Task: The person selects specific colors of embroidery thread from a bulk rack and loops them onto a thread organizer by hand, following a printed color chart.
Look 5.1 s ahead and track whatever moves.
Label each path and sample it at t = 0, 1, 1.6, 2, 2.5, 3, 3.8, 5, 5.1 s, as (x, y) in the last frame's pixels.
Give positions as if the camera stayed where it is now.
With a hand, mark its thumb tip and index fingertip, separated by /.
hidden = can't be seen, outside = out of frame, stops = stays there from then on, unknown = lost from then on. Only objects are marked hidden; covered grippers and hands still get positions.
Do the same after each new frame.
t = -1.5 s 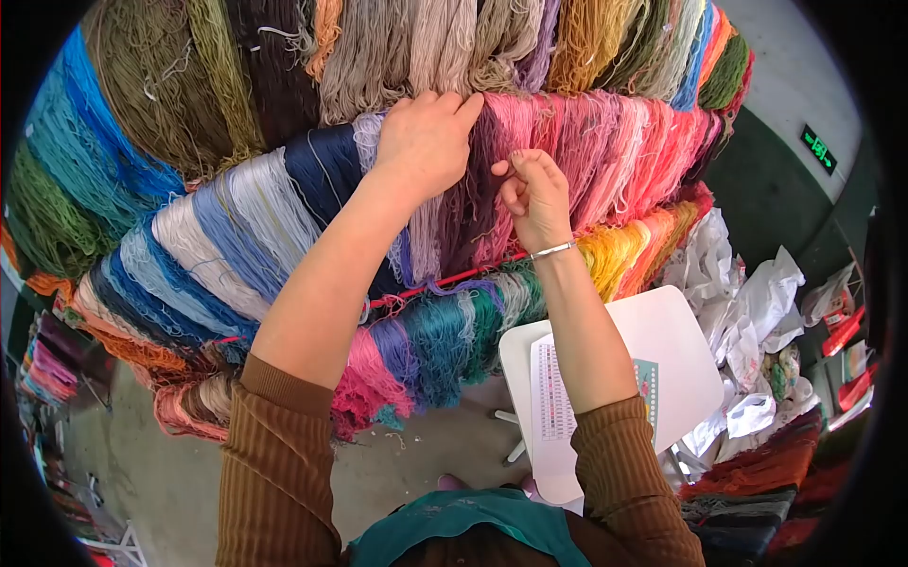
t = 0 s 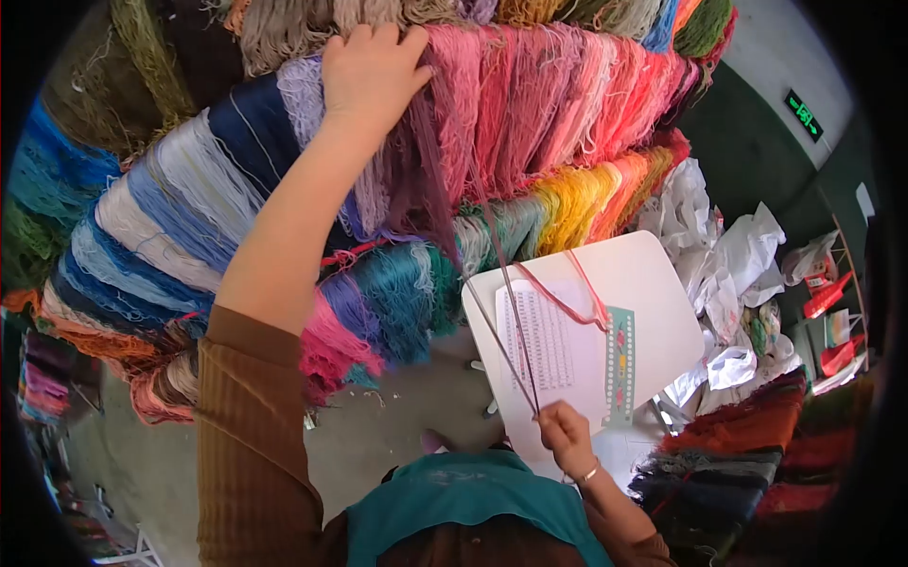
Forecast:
dark purple thread strands: (522, 371) hidden (660, 428) (709, 398) (733, 410) (737, 392) (740, 368) (726, 381) (723, 375)
left hand: (423, 69)/(414, 39) (480, 280)/(497, 267) (457, 229)/(454, 217) (696, 375)/(708, 366) (745, 402)/(736, 403) (725, 383)/(720, 381) (809, 312)/(801, 319) (745, 362)/(742, 362) (737, 358)/(734, 359)
right hand: (542, 419)/(537, 424) (589, 520)/(586, 524) (692, 437)/(692, 437) (732, 407)/(731, 406) (740, 407)/(737, 406) (726, 390)/(729, 359) (661, 432)/(659, 428) (729, 382)/(749, 339) (720, 375)/(734, 329)

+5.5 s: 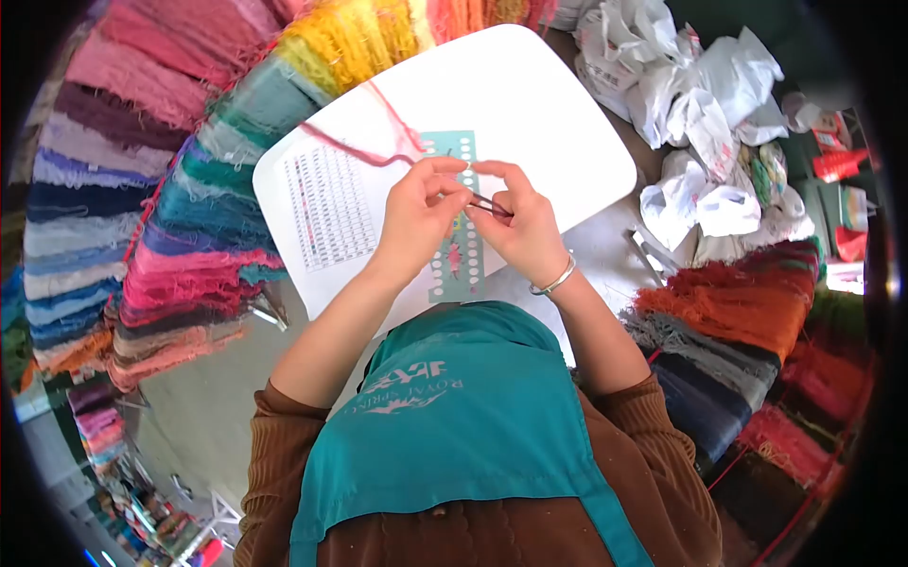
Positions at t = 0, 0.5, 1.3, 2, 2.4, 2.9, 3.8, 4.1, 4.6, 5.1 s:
dark purple thread strands: (485, 204) (461, 175) (450, 175) (423, 178) (429, 178) (341, 217) (325, 228) (326, 233) (302, 247) (385, 182)
green thread organizer card: (455, 220) (455, 220) (461, 218) (456, 224) (456, 220) (461, 225) (459, 218) (451, 207) (437, 205) (441, 192)
left hand: (466, 196)/(463, 171) (403, 193)/(408, 183) (423, 179)/(430, 177) (405, 188)/(416, 192) (431, 186)/(433, 193) (211, 261)/(210, 286) (415, 193)/(410, 186) (413, 183)/(405, 180) (385, 177)/(385, 177) (377, 169)/(383, 166)
right hand: (478, 212)/(478, 175) (439, 175)/(441, 174) (438, 176)/(440, 172) (421, 186)/(434, 174) (424, 175)/(432, 159) (432, 176)/(437, 162) (475, 189)/(472, 171) (481, 173)/(492, 148) (441, 178)/(430, 175) (448, 175)/(446, 166)

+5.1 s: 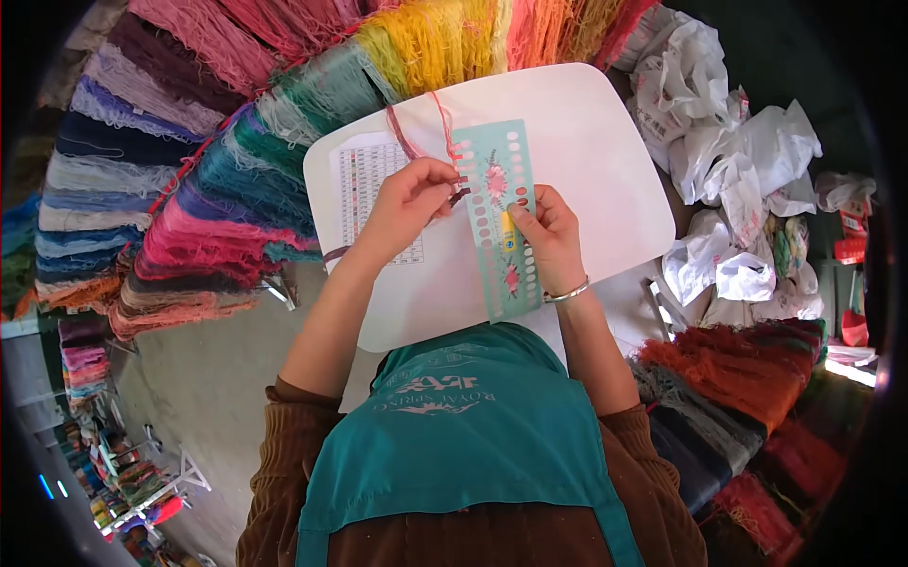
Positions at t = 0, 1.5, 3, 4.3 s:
dark purple thread strands: (451, 201) (417, 229) (440, 210) (402, 228)
dusty rose thread strands: (406, 146) (385, 161) (413, 155) (371, 167)
left hand: (449, 187)/(455, 186) (403, 191)/(409, 189) (437, 197)/(439, 198) (375, 182)/(381, 182)

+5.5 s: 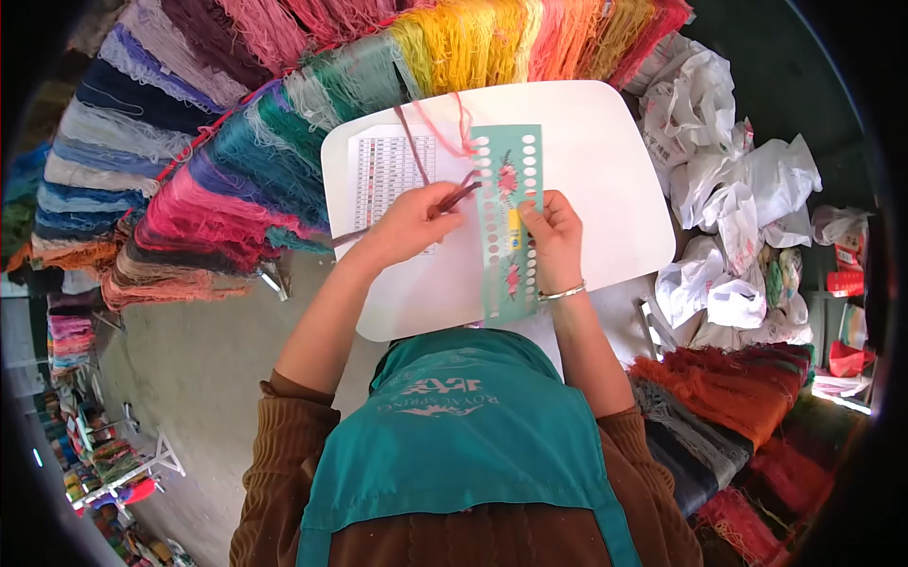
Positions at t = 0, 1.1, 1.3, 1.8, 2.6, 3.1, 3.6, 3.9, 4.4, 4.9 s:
dark purple thread strands: (443, 206) (448, 110) stops
green thread organizer card: (509, 223) (556, 230) (546, 232) (543, 231) (540, 232) (540, 232) (531, 244) (511, 249) (492, 251) (492, 251)
printed color chart sheet: (394, 191) (402, 209) (406, 208) (408, 210) (408, 210) (408, 210) (408, 210) (408, 210) (343, 218) (289, 222)
dusty rose thread strands: (417, 156) (474, 108) stops
left hand: (457, 214)/(464, 204) (349, 213)/(358, 196) (360, 237)/(365, 216) (365, 242)/(370, 218) (365, 246)/(375, 215) (369, 247)/(380, 217) (367, 246)/(377, 224) (291, 224)/(285, 193) (63, 126)/(51, 109) (67, 121)/(69, 101)
right hand: (525, 205)/(524, 207) (574, 212)/(573, 208) (562, 215)/(565, 204) (560, 218)/(569, 199) (560, 221)/(572, 199) (561, 221)/(573, 199) (552, 237)/(563, 210) (547, 246)/(555, 221) (303, 264)/(299, 255) (241, 261)/(240, 255)

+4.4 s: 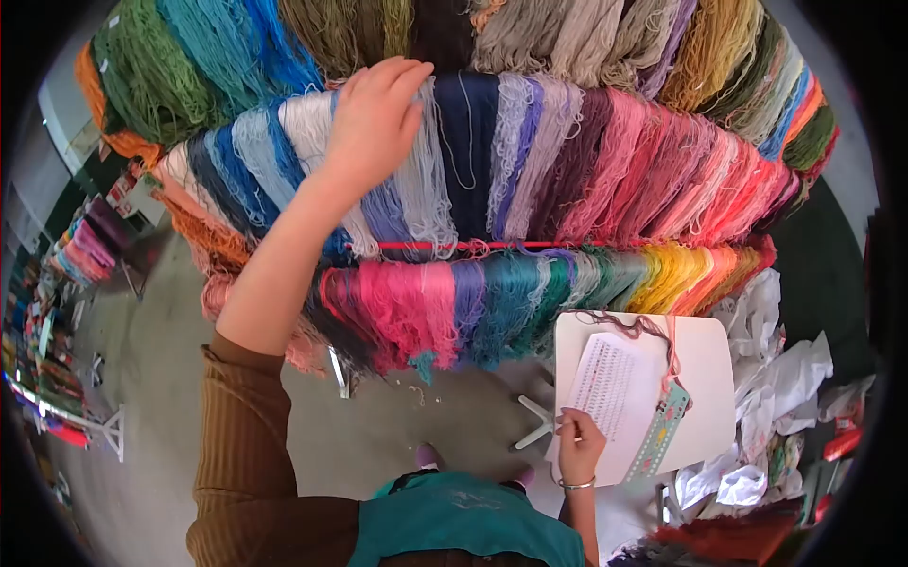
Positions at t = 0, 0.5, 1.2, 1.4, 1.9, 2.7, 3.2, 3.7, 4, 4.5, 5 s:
left hand: (413, 102)/(427, 63) (395, 97)/(415, 78) (397, 84)/(402, 60) (395, 83)/(397, 59) (395, 85)/(392, 59) (395, 83)/(393, 57) (396, 87)/(398, 60) (400, 89)/(401, 59) (400, 89)/(400, 59) (396, 87)/(397, 60) (384, 82)/(381, 56)
right hand: (568, 421)/(565, 413) (510, 401)/(509, 394) (574, 450)/(590, 429) (572, 447)/(590, 426) (573, 445)/(590, 425) (589, 414)/(603, 395) stops

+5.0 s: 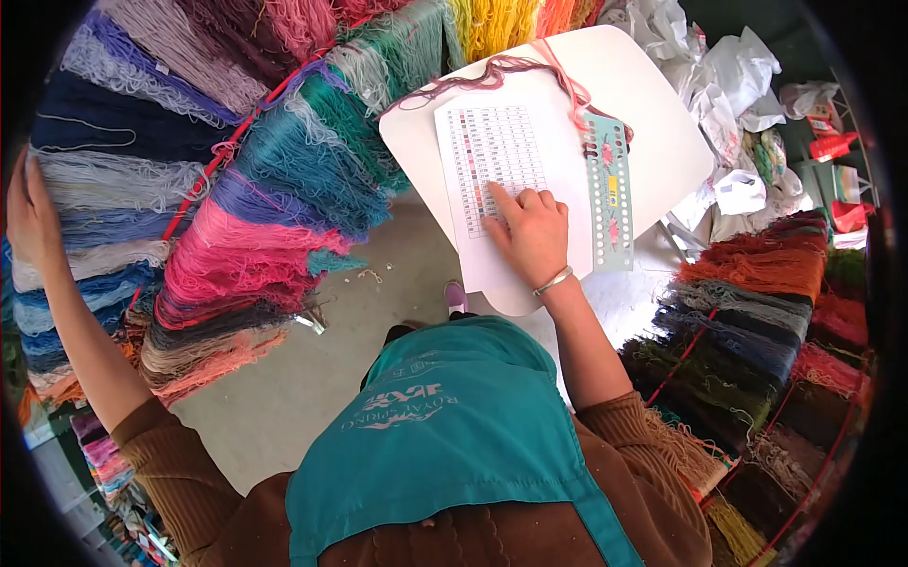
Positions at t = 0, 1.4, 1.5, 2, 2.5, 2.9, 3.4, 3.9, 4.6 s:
pale blue thread strands: hidden (72, 193) (72, 193) (64, 181) (52, 207) (48, 212) (48, 200) (44, 215) (39, 227)
right hand: (493, 223)/(497, 189) (91, 206)/(92, 199) (85, 183)/(84, 175) (73, 178)/(74, 171) (64, 202)/(61, 198) (55, 213)/(57, 202) (57, 201)/(59, 201) (57, 214)/(57, 214) (57, 220)/(56, 221)

